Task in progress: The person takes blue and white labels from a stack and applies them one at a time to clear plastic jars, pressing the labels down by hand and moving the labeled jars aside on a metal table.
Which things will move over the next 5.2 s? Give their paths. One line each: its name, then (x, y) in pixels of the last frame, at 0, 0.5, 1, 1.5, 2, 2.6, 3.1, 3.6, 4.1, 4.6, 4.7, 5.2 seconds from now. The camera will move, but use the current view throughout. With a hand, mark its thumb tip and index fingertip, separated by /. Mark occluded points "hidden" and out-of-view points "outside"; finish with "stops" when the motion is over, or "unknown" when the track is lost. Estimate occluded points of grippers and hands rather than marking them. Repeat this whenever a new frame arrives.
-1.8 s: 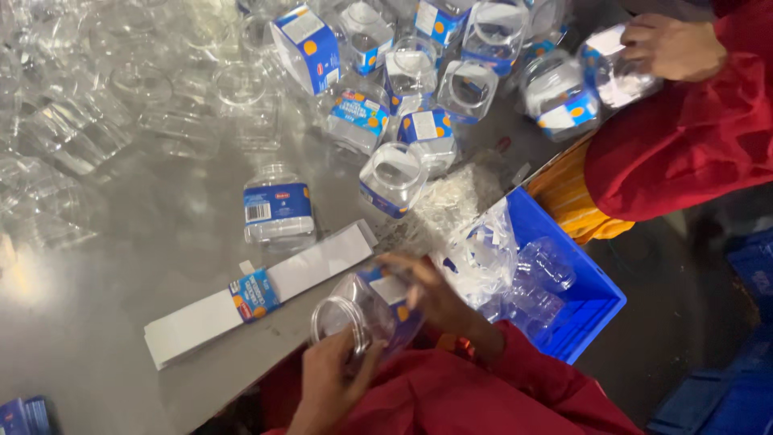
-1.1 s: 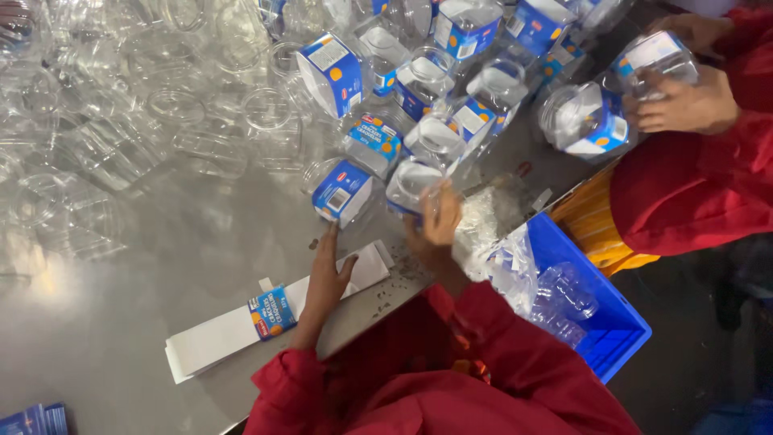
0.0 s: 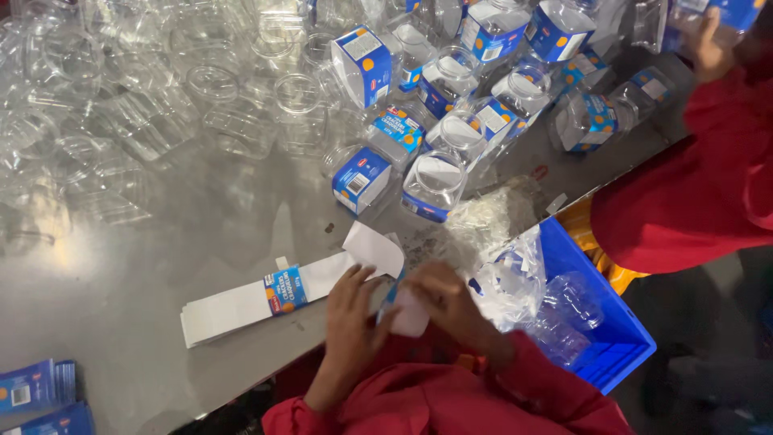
blue and white label: (389, 275) (361, 299) (365, 309) (371, 317) (270, 318) (375, 328) (375, 321) (397, 348) (408, 339) (410, 341) (414, 342) (429, 292)
clear plastic jar: (300, 111) (300, 111) (300, 111) (300, 111) (300, 111) (300, 111) (300, 111) (300, 111) (300, 111) (280, 140) (267, 190) (341, 346)
left hand: (384, 304)/(376, 285) (401, 324)/(399, 312) (407, 333)/(401, 327) (404, 326)/(395, 329) (191, 336)/(161, 335) (406, 316)/(403, 308) (375, 308)/(378, 304) (360, 216)/(359, 194) (278, 159)/(261, 132) (275, 173)/(264, 167) (271, 215)/(255, 210) (349, 358)/(314, 308)
right hand: (422, 281)/(418, 275) (409, 303)/(408, 299) (421, 291)/(419, 295) (441, 270)/(434, 273) (417, 311)/(412, 306) (411, 301)/(409, 296) (501, 261)/(498, 251) (427, 344)/(418, 339) (423, 333)/(418, 329) (428, 333)/(418, 329) (431, 331)/(420, 328) (451, 285)/(444, 277)

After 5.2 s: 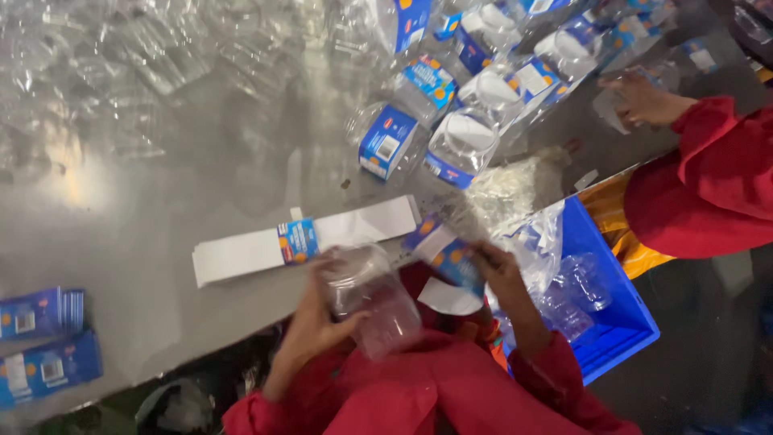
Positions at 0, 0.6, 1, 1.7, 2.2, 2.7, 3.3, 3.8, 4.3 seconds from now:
blue and white label: (447, 260) (412, 334) (404, 294) (416, 267) (415, 300) (477, 140) stops
clear plastic jar: (371, 300) (400, 325) (405, 303) (408, 287) (412, 300) (491, 119) stops
blue and white label: hidden hidden hidden hidden hidden hidden (369, 225) (411, 222) (378, 264)
left hand: (362, 313)/(332, 259) (387, 340)/(375, 271) (374, 303)/(371, 276) (422, 323)/(413, 316) (395, 279)/(391, 276) (386, 242)/(375, 210) (415, 277)/(413, 251) (420, 278)/(415, 255) (421, 292)/(417, 282)
right hand: (469, 257)/(462, 248) (425, 312)/(429, 302) (438, 310)/(427, 273) (440, 289)/(446, 280) (414, 317)/(415, 244) (463, 182)/(500, 163) (420, 202)/(421, 199) (441, 260)/(443, 257) (435, 265)/(429, 269)

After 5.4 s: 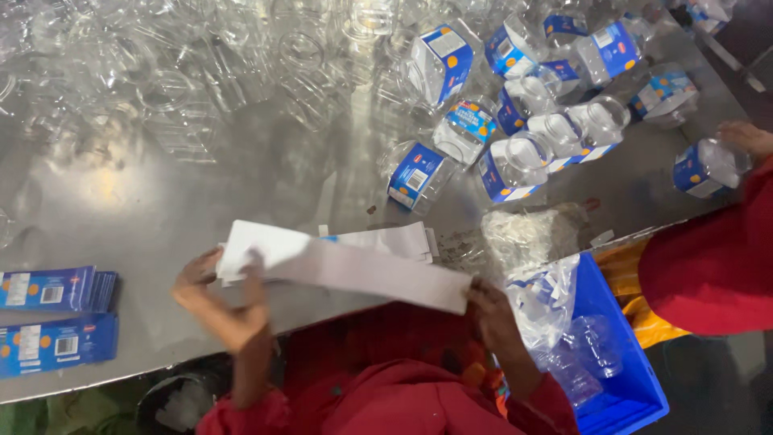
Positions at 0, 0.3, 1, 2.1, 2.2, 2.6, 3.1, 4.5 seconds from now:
blue and white label: (347, 266) (365, 299) (393, 326) (442, 322) (442, 325) (448, 299) (428, 354) (459, 284)
clear plastic jar: hidden hidden hidden (216, 134) (254, 163) (361, 254) (420, 344) (439, 303)
left hand: (255, 275)/(227, 263) (423, 314)/(423, 302) (423, 308)/(422, 300) (236, 166)/(217, 149) (262, 193)/(247, 185) (369, 299)/(351, 274) (397, 336)/(392, 296) (422, 364)/(412, 342)
right hand: (456, 299)/(451, 292) (437, 302)/(437, 302) (504, 274)/(499, 272) (456, 326)/(450, 322) (458, 324)/(452, 320) (471, 301)/(465, 291) (448, 343)/(449, 328) (461, 323)/(474, 311)

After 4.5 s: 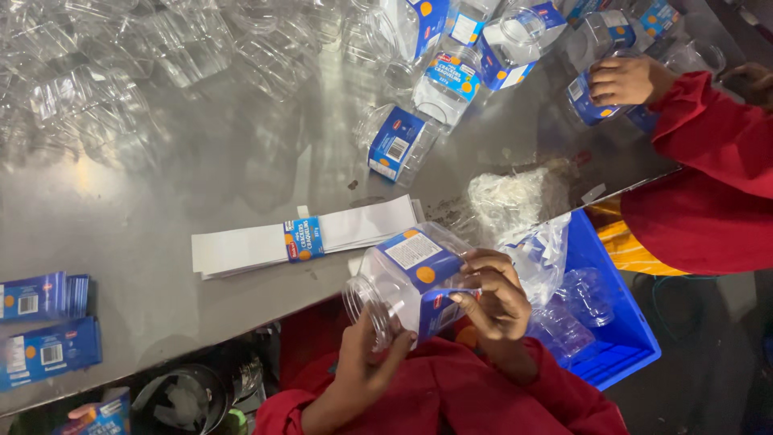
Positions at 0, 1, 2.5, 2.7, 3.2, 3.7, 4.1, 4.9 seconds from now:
blue and white label: (423, 266) (347, 194) (448, 165) stops
clear plastic jar: (411, 284) (337, 194) (442, 165) stops
blue and white label: hidden (397, 255) (420, 292) (417, 293) (415, 286) (407, 281) (384, 227) (299, 215)
clear plastic jar: hidden hidden hidden hidden (337, 175) (342, 345) (303, 353) (295, 361)
left hand: (411, 338)/(400, 317) (327, 310)/(321, 273) (409, 291)/(401, 285) (410, 293)/(402, 281) (309, 221)/(308, 203) (351, 271)/(338, 238) (345, 334)/(324, 288) (311, 370)/(313, 322)
right hand: (448, 295)/(460, 282) (386, 207)/(383, 194) (427, 269)/(425, 254) (420, 271)/(415, 264) (422, 262)/(419, 261) (398, 252)/(393, 244) (379, 163)/(373, 152) (303, 120)/(295, 113)

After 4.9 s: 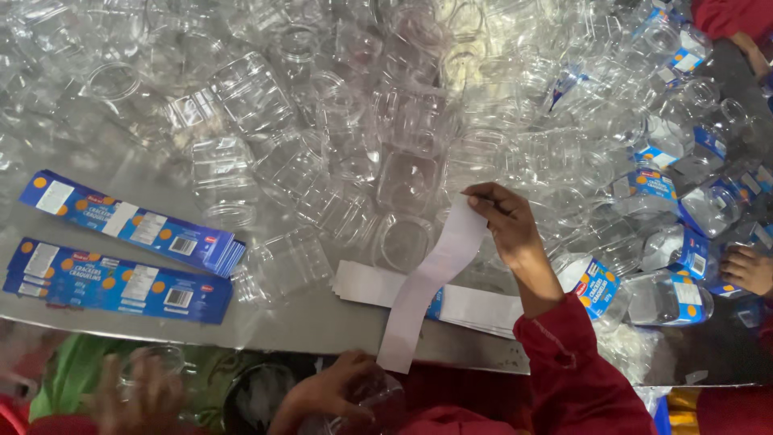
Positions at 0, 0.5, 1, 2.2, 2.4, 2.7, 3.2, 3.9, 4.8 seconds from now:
blue and white label: (430, 275) (421, 295) (448, 325) (455, 403) (459, 389) (439, 373) (444, 368) (426, 374) (439, 397)
clear plastic jar: (360, 405) (284, 174) (296, 170) hidden hidden hidden hidden hidden hidden
left hand: (370, 421)/(382, 373) (295, 184)/(285, 161) (378, 235)/(361, 198) (488, 391)/(485, 382) (489, 397)/(476, 388) (435, 337)/(431, 337) (419, 333)/(415, 327) (496, 399)/(498, 384) (490, 403)/(488, 395)
right hand: (473, 203)/(467, 195) (465, 230)/(459, 222) (494, 276)/(489, 269) (502, 380)/(495, 373) (546, 357)/(535, 361) outside/(446, 416) outside/(439, 415) (507, 390)/(505, 382) (500, 391)/(496, 393)

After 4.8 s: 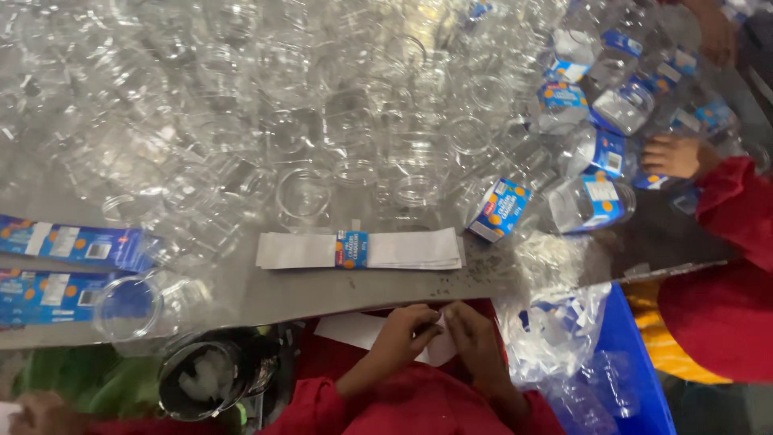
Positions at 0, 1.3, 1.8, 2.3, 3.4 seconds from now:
blue and white label: (393, 335) (473, 323) (511, 304) (436, 366) (447, 303)
clear plastic jar: (417, 169) (419, 233) (430, 335) (436, 348) (439, 312)
left hand: (438, 329)/(437, 322) (400, 280)/(399, 247) (417, 333)/(402, 296) (408, 347)/(412, 300) (435, 345)/(429, 330)
right hand: (449, 316)/(447, 319) (493, 326)/(487, 315) (527, 303)/(523, 297) (450, 349)/(458, 336) (468, 326)/(473, 318)

